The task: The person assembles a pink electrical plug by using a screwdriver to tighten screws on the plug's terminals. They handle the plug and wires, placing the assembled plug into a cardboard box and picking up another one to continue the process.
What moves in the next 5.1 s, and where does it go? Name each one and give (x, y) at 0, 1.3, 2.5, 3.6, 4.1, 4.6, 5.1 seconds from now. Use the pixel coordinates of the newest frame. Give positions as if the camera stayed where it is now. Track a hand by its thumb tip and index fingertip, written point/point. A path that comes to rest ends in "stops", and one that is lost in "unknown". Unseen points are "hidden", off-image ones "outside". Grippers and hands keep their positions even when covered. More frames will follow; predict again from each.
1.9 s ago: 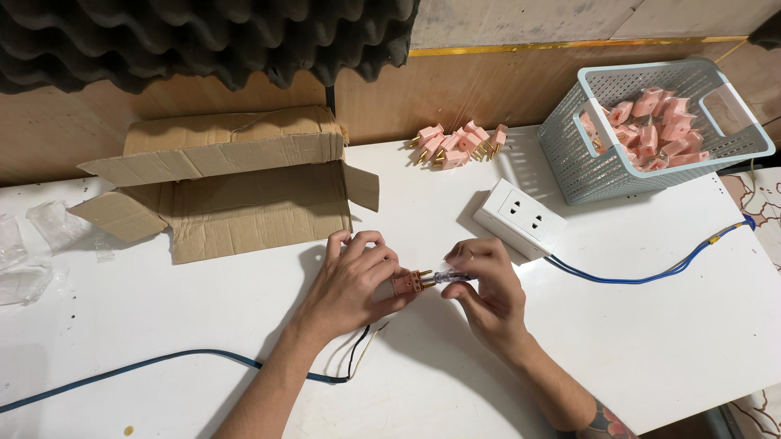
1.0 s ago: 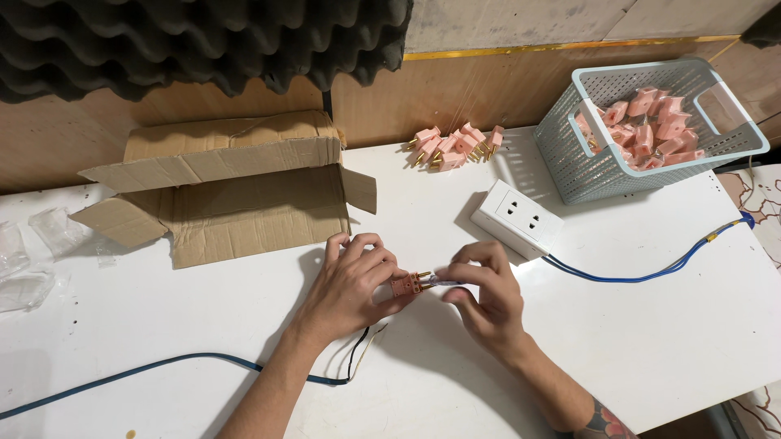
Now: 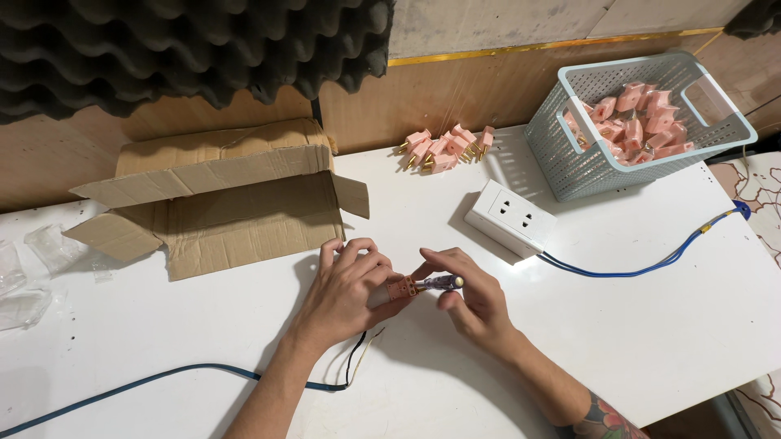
clear-handled tester screwdriver: (437, 283) (432, 280) (447, 268) (445, 271) (445, 274) (431, 281) (432, 281)
right hand: (438, 303)/(425, 252) (434, 286)/(433, 264) (454, 270)/(454, 234) (435, 283)/(445, 256) (435, 286)/(446, 262) (438, 283)/(428, 257) (448, 294)/(436, 266)

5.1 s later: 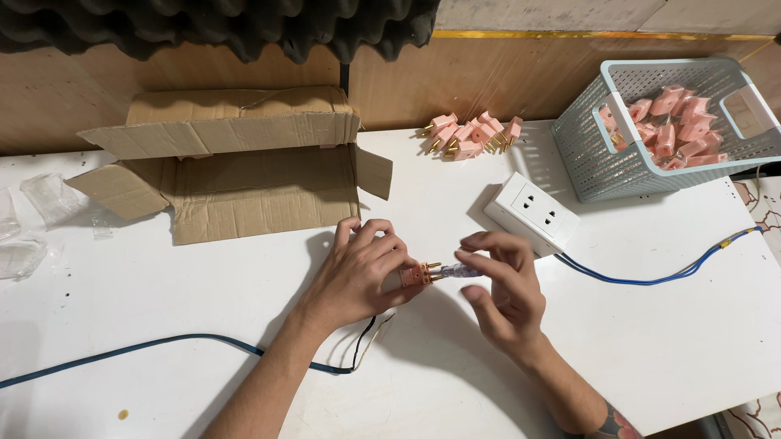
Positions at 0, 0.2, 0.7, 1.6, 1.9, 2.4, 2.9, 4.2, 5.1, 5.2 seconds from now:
right hand: (472, 286)/(462, 256) (482, 270)/(465, 245) (483, 268)/(465, 245) (465, 280)/(462, 255) (473, 272)/(467, 251) (470, 271)/(467, 246) (484, 266)/(470, 241) (466, 281)/(481, 268) (484, 268)/(470, 241) (470, 274)/(467, 251)

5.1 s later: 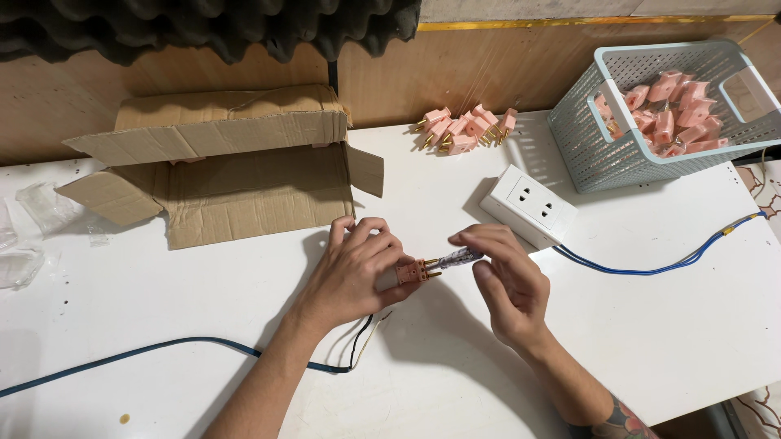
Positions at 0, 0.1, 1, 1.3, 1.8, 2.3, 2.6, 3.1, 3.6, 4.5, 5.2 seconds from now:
clear-handled tester screwdriver: (456, 257) (454, 261) (453, 258) (453, 261) (458, 252) (459, 255) (517, 248) (459, 242) (456, 244) (485, 220) (541, 208)
small pink plug clamp piece: hidden hidden hidden hidden hidden hidden (421, 269) (421, 269) (421, 269) (447, 234) (442, 239)
left hand: (413, 283)/(405, 265) (412, 280)/(405, 263) (412, 282)/(405, 264) (411, 282)/(402, 269) (416, 280)/(406, 264) (412, 281)/(402, 268) (416, 278)/(405, 265) (412, 276)/(397, 273) (411, 276)/(397, 274) (413, 278)/(408, 263) (299, 216)/(360, 195)
right hand: (478, 263)/(462, 236) (464, 269)/(460, 246) (461, 265)/(464, 226) (461, 266)/(457, 241) (476, 257)/(469, 219) (474, 258)/(468, 225) (545, 254)/(549, 238) (424, 281)/(426, 252) (429, 280)/(423, 260) (449, 252)/(449, 220) (554, 207)/(555, 188)

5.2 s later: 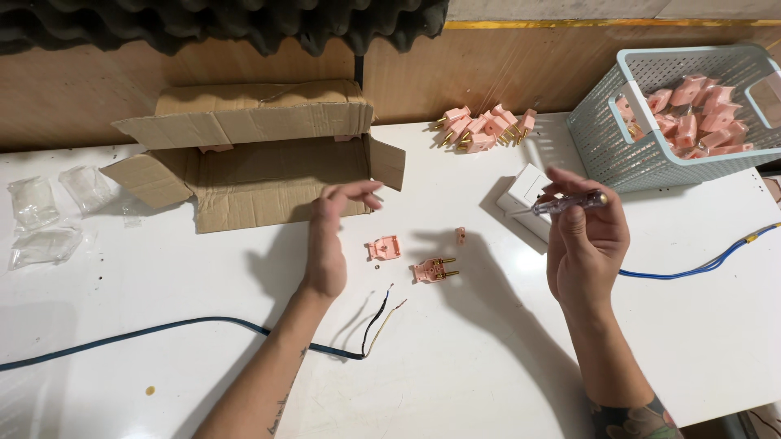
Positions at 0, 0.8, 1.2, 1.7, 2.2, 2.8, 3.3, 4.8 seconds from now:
clear-handled tester screwdriver: (559, 205) (490, 240) (484, 243) (483, 245) (481, 245) stops
left hand: (324, 203)/(381, 188) (427, 278)/(415, 260) stops
right hand: (573, 203)/(574, 186) (508, 239)/(508, 217) (492, 246)/(501, 222) (489, 248)/(496, 224) (487, 251)/(493, 229) (478, 255)/(481, 234) (484, 256)/(493, 234) (505, 246)/(508, 215)

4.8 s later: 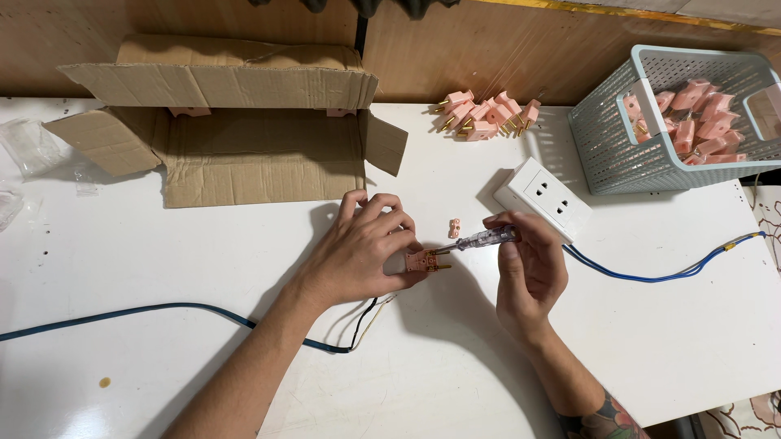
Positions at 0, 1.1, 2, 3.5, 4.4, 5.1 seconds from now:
clear-handled tester screwdriver: (476, 240) (479, 244) (480, 246) (472, 261) stops
right hand: (507, 245)/(513, 212) (489, 243)/(510, 219) (481, 242)/(511, 222) (464, 267)/(498, 248) (469, 260)/(487, 245) (492, 260)/(495, 234)

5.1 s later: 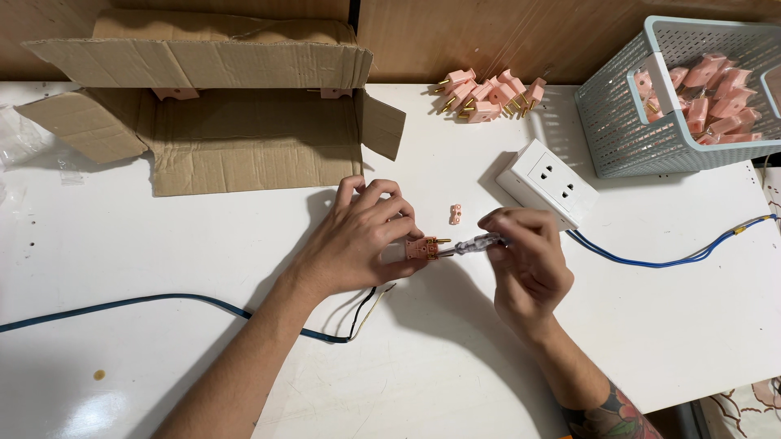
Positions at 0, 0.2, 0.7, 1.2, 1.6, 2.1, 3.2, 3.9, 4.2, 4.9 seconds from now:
clear-handled tester screwdriver: (471, 246) (473, 244) (476, 242) (480, 233) (480, 239) (533, 256) (523, 264) stops
left hand: (420, 261)/(406, 245) (419, 261)/(405, 244) (421, 264)/(409, 242) (427, 250)/(413, 233) (429, 248)/(414, 235) (414, 239)/(408, 225) (397, 295)/(402, 280) (391, 298)/(399, 279) (398, 308)/(395, 301) (396, 319)/(400, 322)
right hand: (495, 248)/(498, 221) (488, 253)/(496, 219) (483, 248)/(504, 214) (496, 269)/(511, 230) (479, 242)/(499, 223) (541, 281)/(545, 264) (432, 270)/(431, 267) (440, 285)/(439, 283) (458, 288)/(453, 279) (431, 311)/(434, 303)

